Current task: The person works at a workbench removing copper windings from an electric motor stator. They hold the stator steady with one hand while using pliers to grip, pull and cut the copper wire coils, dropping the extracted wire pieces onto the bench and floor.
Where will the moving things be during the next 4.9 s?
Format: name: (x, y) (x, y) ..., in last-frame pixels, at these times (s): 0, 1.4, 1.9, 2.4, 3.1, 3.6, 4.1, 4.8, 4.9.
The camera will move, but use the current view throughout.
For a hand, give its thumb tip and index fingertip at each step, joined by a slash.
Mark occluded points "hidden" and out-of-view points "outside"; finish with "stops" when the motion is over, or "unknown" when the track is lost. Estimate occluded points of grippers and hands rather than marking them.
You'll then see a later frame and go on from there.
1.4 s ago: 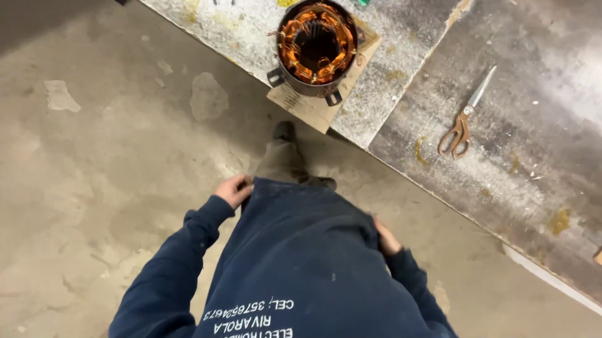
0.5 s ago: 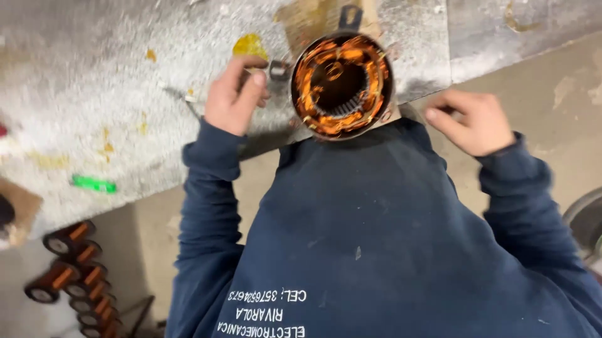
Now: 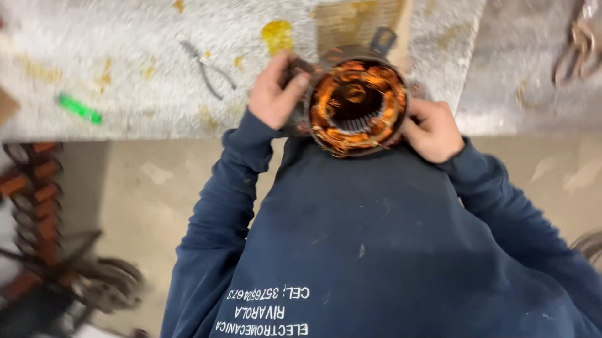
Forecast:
motor stator with copper windings: (357, 103) (351, 74) stops
left hand: (304, 76)/(303, 65) (227, 110)/(222, 94) (31, 108)/(32, 106) (2, 70)/(4, 68) (303, 218)/(327, 207) (417, 243)/(419, 228) (541, 213)/(549, 204) (537, 120)/(579, 108) (521, 75)/(577, 42)

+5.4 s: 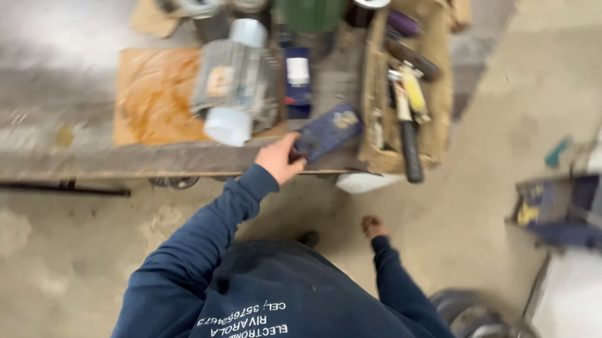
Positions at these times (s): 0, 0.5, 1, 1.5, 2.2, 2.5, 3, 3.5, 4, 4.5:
motor stator with copper windings: (208, 104) (208, 104) (208, 104) (208, 104) (208, 104) (208, 104) (67, 184) (62, 166) (35, 147) (35, 147)
red-handled needle-nose pliers: (297, 150) (316, 208) (201, 272) (109, 251) (87, 241) (92, 244) (120, 205) (136, 152) (164, 235) (94, 239)
left hand: (299, 161)/(294, 134) (318, 223)/(317, 209) (231, 271)/(218, 261) (161, 279)/(139, 267) outside (6, 153)/(19, 143) (46, 151)/(53, 147) (25, 189)/(34, 178) outside (23, 180)/(20, 165)
right hand: (365, 217)/(360, 217) (362, 191)/(359, 191) (237, 260)/(225, 263) (156, 268)/(144, 263) (79, 240)/(87, 231) (70, 246)/(83, 246) (123, 215)/(126, 214) (123, 160)/(129, 163) (125, 215)/(137, 213) (64, 223)/(71, 211)

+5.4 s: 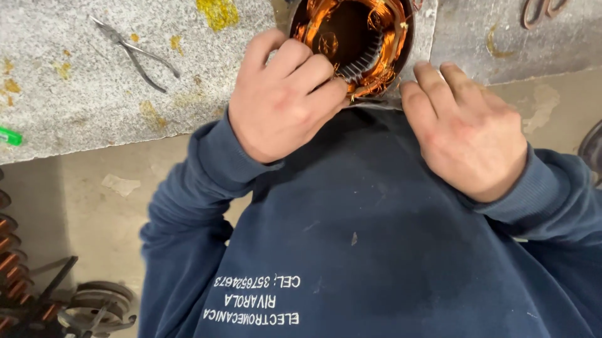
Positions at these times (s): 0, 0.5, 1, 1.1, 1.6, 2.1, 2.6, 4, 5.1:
motor stator with copper windings: (351, 45) (354, 41) (347, 49) (347, 51) (364, 48) (371, 44) (370, 35) (364, 34) (356, 47)
red-handled needle-nose pliers: (393, 103) (391, 100) (427, 100) (446, 84) (429, 98) (422, 95) (405, 96) (404, 100) (387, 106)
left hand: (336, 92)/(339, 80) (334, 89)/(330, 92) (356, 116)/(364, 91) (363, 126)/(363, 98) (345, 138)/(375, 111) (342, 92)/(363, 56) (349, 93)/(352, 69) (341, 83)/(354, 89) (340, 98)/(361, 92)
right hand: (422, 111)/(410, 81) (420, 103)/(421, 76) (458, 102)/(436, 81) (471, 96)/(449, 71) (452, 107)/(439, 88) (449, 96)/(449, 90) (443, 100)/(442, 94) (421, 95)/(411, 83) (410, 97)/(398, 87)

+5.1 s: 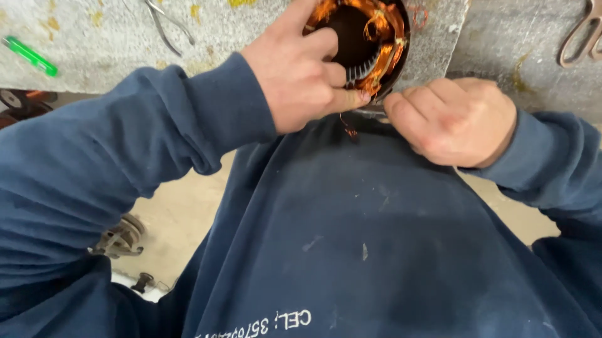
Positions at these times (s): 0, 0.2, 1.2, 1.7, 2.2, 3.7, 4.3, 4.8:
motor stator with copper windings: (356, 45) (358, 48) (361, 83) (361, 83) (361, 83) (322, 63) (330, 64) (331, 66)
red-handled needle-nose pliers: (379, 115) (378, 116) (450, 89) (378, 151) (426, 112) (406, 68) stops
left hand: (331, 98)/(354, 94) (338, 92)/(357, 90) (308, 152)/(317, 146) (340, 162)/(346, 142) (242, 107)/(236, 101) (311, 108)/(302, 108) (312, 124)/(304, 118) (301, 126)/(323, 113)
right hand: (404, 109)/(393, 96) (407, 111)/(394, 98) (450, 98)/(457, 87) (387, 156)/(378, 136) (431, 129)/(424, 113) (322, 123)/(351, 119) (339, 120)/(361, 119) (342, 133)/(337, 113)

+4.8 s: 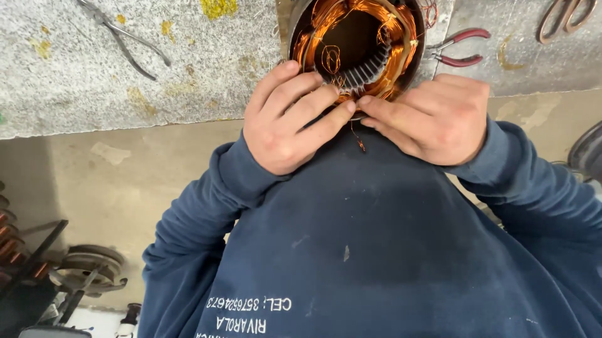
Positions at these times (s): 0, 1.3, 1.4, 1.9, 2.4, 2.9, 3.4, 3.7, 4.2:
motor stator with copper windings: (357, 51) (336, 51) (333, 46) (328, 45) (342, 42) (347, 45) (345, 45) (348, 43) (346, 39)
red-handled needle-nose pliers: (444, 51) (502, 59) (488, 71) (396, 131) (361, 119) (357, 121) (377, 124) (372, 126) (328, 135)
left hand: (325, 117)/(350, 102) (332, 112)/(322, 108) (335, 118)/(323, 112) (325, 108)/(325, 102) (318, 103)/(322, 99) (317, 97)/(323, 97) (321, 102)/(318, 105) (322, 104)/(320, 107) (320, 99)/(322, 101)
right hand: (367, 122)/(364, 101) (500, 76)/(501, 52) (472, 84)/(485, 60) (443, 125)/(409, 94) (420, 113)/(398, 75) (414, 114)/(404, 90) (425, 104)/(398, 85) (425, 109)/(393, 88) (391, 125)/(376, 92)

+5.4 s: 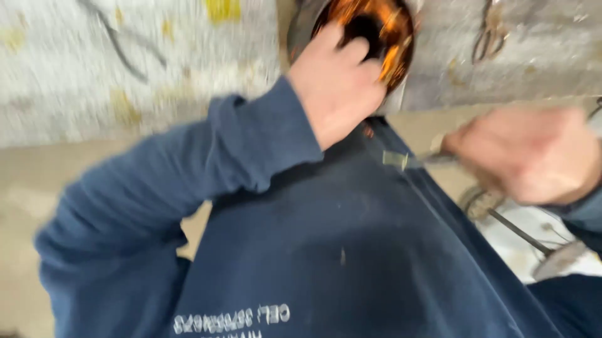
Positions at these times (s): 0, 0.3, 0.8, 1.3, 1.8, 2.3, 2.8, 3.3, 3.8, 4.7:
motor stator with copper windings: (357, 42) (379, 79) (379, 79) (379, 79) (379, 79) (379, 79) (371, 73) (383, 67) (373, 80) (386, 77)
red-handled needle-nose pliers: (437, 158) (452, 174) (396, 179) (425, 150) (406, 130) (402, 124) (405, 128) (475, 178) (423, 146) (406, 138)
short piece of pale binding string: (393, 159) (407, 168) (364, 180) hidden hidden hidden hidden hidden hidden hidden
left hand: (365, 93)/(361, 92) (385, 146)/(400, 126) (359, 185)/(363, 175) (187, 96)/(192, 70) (224, 84)/(228, 79) (267, 94)/(262, 87) (340, 114)/(359, 103) (345, 116)/(360, 110) (351, 122)/(367, 113) (356, 123)/(370, 111)
right hand: (466, 160)/(456, 150) (442, 177)/(444, 162) (402, 179)/(392, 164) (455, 156)/(440, 132) (441, 134)/(439, 110) (443, 126)/(453, 135) (439, 126)/(438, 123) (497, 182)/(471, 168) (461, 157)/(450, 138) (441, 144)/(453, 145)

